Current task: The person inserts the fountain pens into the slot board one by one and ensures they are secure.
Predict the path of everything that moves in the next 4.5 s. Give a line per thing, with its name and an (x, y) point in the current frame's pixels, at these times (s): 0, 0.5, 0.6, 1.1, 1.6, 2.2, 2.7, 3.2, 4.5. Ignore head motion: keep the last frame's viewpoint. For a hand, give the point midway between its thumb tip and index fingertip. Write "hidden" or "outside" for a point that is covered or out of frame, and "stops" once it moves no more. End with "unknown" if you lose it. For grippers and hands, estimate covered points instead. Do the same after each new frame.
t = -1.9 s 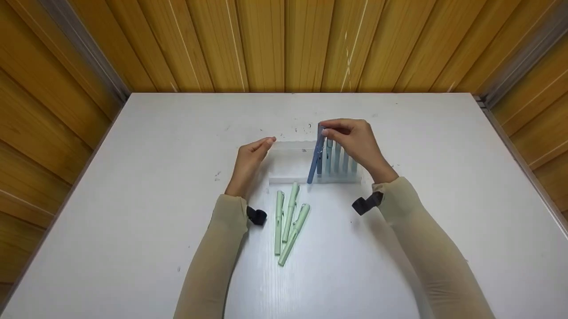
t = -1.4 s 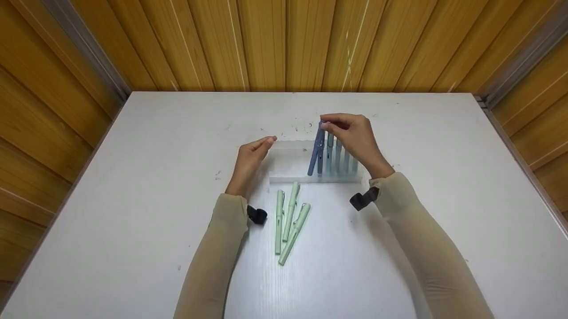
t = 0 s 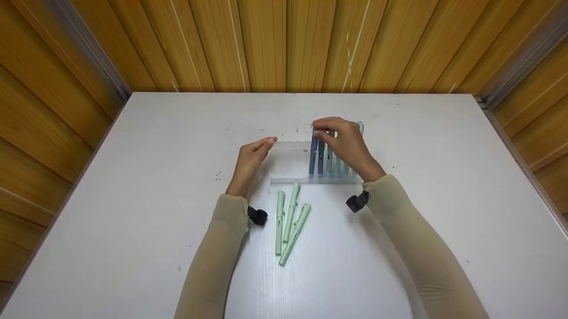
right hand: (318, 132) (315, 132) (316, 132) (315, 130) (315, 130) (317, 131) (309, 168) (310, 200) (300, 211)

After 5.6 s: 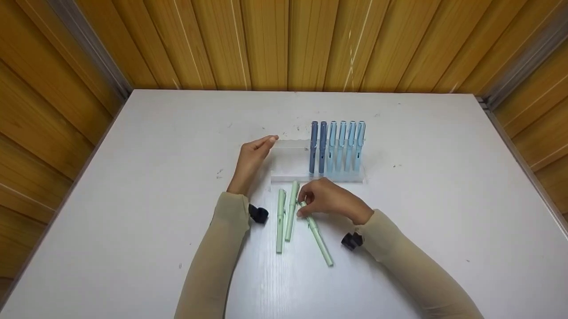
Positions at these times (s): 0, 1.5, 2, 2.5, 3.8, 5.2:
light green fountain pen: (319, 238) (318, 214) (314, 197) (310, 176) (310, 147) (307, 149)
right hand: (305, 214) (308, 190) (309, 171) (311, 149) (318, 124) (312, 132)

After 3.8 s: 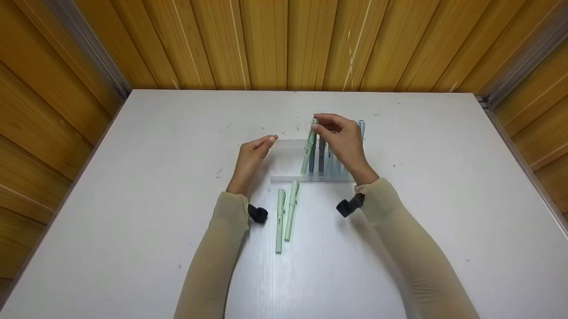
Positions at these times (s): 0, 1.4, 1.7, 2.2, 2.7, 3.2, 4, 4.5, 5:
right hand: (318, 124) (311, 132) (310, 131) (309, 133) (310, 131) (308, 130) (309, 127) (306, 140) (304, 175)

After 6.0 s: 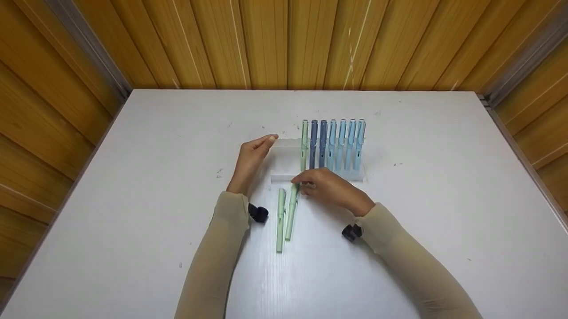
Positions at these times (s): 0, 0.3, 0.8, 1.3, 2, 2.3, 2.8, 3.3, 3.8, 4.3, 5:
light green fountain pen: (292, 210) (290, 217) (290, 218) (288, 218) (289, 210) (291, 204) (294, 190) (298, 169) (301, 156) (301, 147) (298, 148)
right hand: (301, 191) (301, 197) (303, 199) (306, 203) (304, 191) (304, 182) (305, 165) (308, 143) (311, 131) (309, 125) (304, 128)

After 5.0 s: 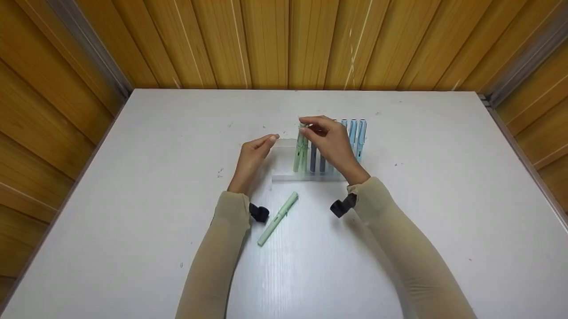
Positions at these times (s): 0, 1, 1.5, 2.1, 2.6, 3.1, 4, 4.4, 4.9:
right hand: (305, 128) (304, 130) (301, 130) (299, 128) (298, 128) (299, 128) (296, 186) (298, 196) (297, 201)

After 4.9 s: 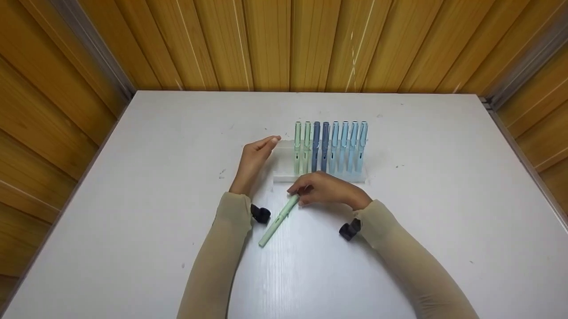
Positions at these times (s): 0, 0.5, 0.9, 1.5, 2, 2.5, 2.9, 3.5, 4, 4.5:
light green fountain pen: (279, 220) (278, 220) (277, 217) (279, 214) (286, 200) (294, 183) (295, 169) (294, 157) (293, 149) (291, 151)
right hand: (298, 202) (300, 206) (298, 203) (299, 195) (301, 178) (302, 158) (302, 145) (303, 132) stops

